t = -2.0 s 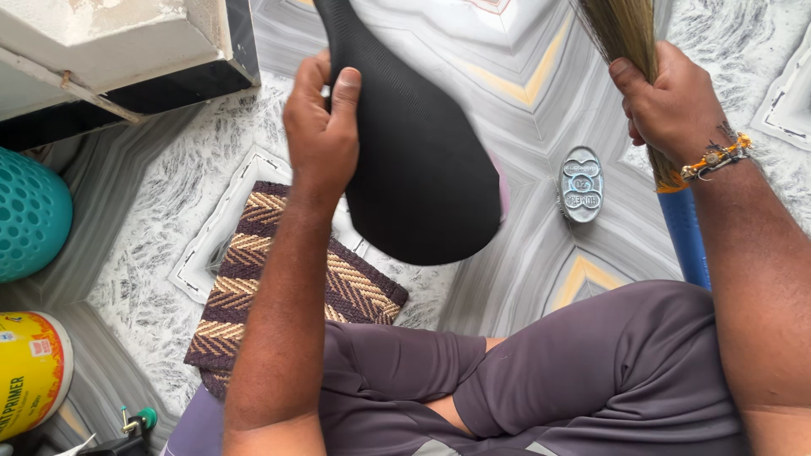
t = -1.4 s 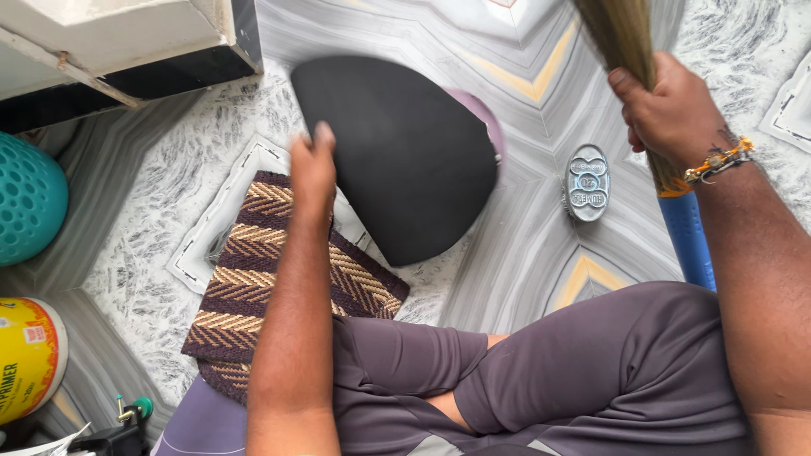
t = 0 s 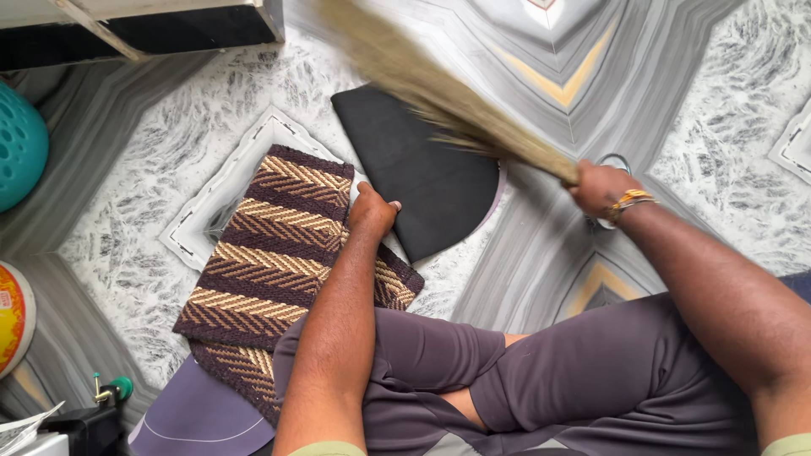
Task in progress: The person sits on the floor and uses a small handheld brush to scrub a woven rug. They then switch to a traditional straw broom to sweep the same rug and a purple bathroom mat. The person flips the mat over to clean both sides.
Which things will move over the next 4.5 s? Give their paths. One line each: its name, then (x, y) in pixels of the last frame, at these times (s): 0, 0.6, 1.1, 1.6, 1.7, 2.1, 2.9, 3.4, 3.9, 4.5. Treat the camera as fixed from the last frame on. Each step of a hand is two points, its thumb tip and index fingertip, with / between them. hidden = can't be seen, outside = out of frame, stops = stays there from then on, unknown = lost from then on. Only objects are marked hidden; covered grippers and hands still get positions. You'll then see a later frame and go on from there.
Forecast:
purple bathroom mat with black backing: (424, 171) (445, 151) (431, 161) (432, 168) (430, 166) (437, 171) (433, 165) (430, 167) (432, 182) (426, 185)
straw broom with blue handle: (507, 137) (468, 178) (533, 121) (485, 166) (491, 151) (465, 170) (486, 148) (645, 88) (651, 124) (647, 135)
left hand: (398, 205)/(366, 193) (419, 208)/(410, 211) (415, 208)/(400, 211) (417, 208)/(410, 211) (418, 208)/(412, 212) (418, 208)/(408, 216) (419, 209)/(408, 216) (412, 218)/(396, 213) (406, 215)/(372, 210) (400, 201)/(366, 197)
right hand: (562, 186)/(578, 179) (526, 222)/(543, 214) (553, 176)/(578, 181) (542, 213)/(563, 205) (548, 207)/(569, 198) (518, 221)/(536, 213) (540, 200)/(558, 198) (642, 138)/(669, 145) (633, 152)/(677, 125) (484, 206)/(506, 191)

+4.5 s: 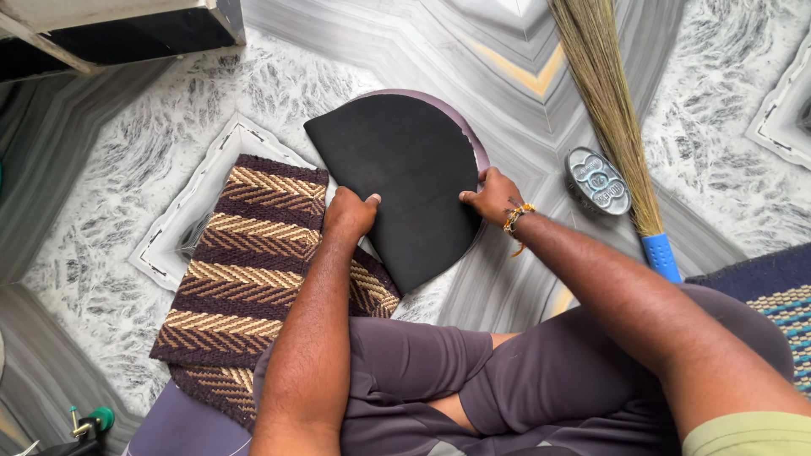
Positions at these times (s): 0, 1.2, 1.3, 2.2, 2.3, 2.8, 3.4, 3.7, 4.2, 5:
purple bathroom mat with black backing: (403, 180) (422, 168) (422, 165) (426, 185) (423, 185) (508, 95) (428, 163) (429, 168) (432, 160) (411, 169)
left hand: (377, 198)/(343, 196) (408, 165)/(411, 161) (407, 169)/(409, 166) (407, 193)/(414, 190) (405, 187)/(410, 185) (381, 191)/(365, 193) (379, 164)/(357, 163) (384, 189)/(346, 186) (377, 177)/(374, 168) (368, 187)/(345, 177)
right hand: (464, 196)/(485, 180) (462, 151)/(449, 142) (459, 150)/(448, 141) (450, 149)/(446, 161) (450, 151)/(450, 154) (511, 71)/(529, 62) (417, 231)/(415, 188) (444, 234)/(462, 208) (479, 276)/(454, 222) (425, 243)/(422, 220)

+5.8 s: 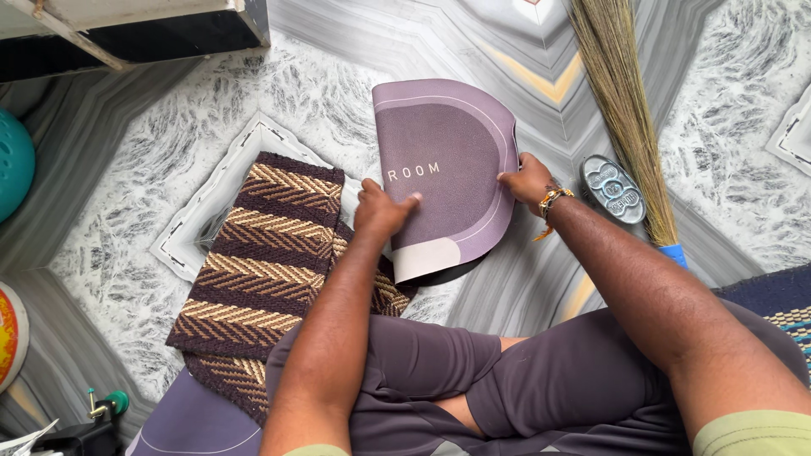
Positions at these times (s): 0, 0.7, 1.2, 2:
purple bathroom mat with black backing: (441, 175) (430, 183) (432, 185) (456, 182)
left hand: (417, 199)/(375, 189) (381, 211)/(355, 191) (381, 199)/(373, 194) (412, 205)/(389, 197)
right hand: (500, 177)/(513, 164) (471, 186)/(480, 174) (479, 180)/(486, 175) (547, 158)/(554, 143)

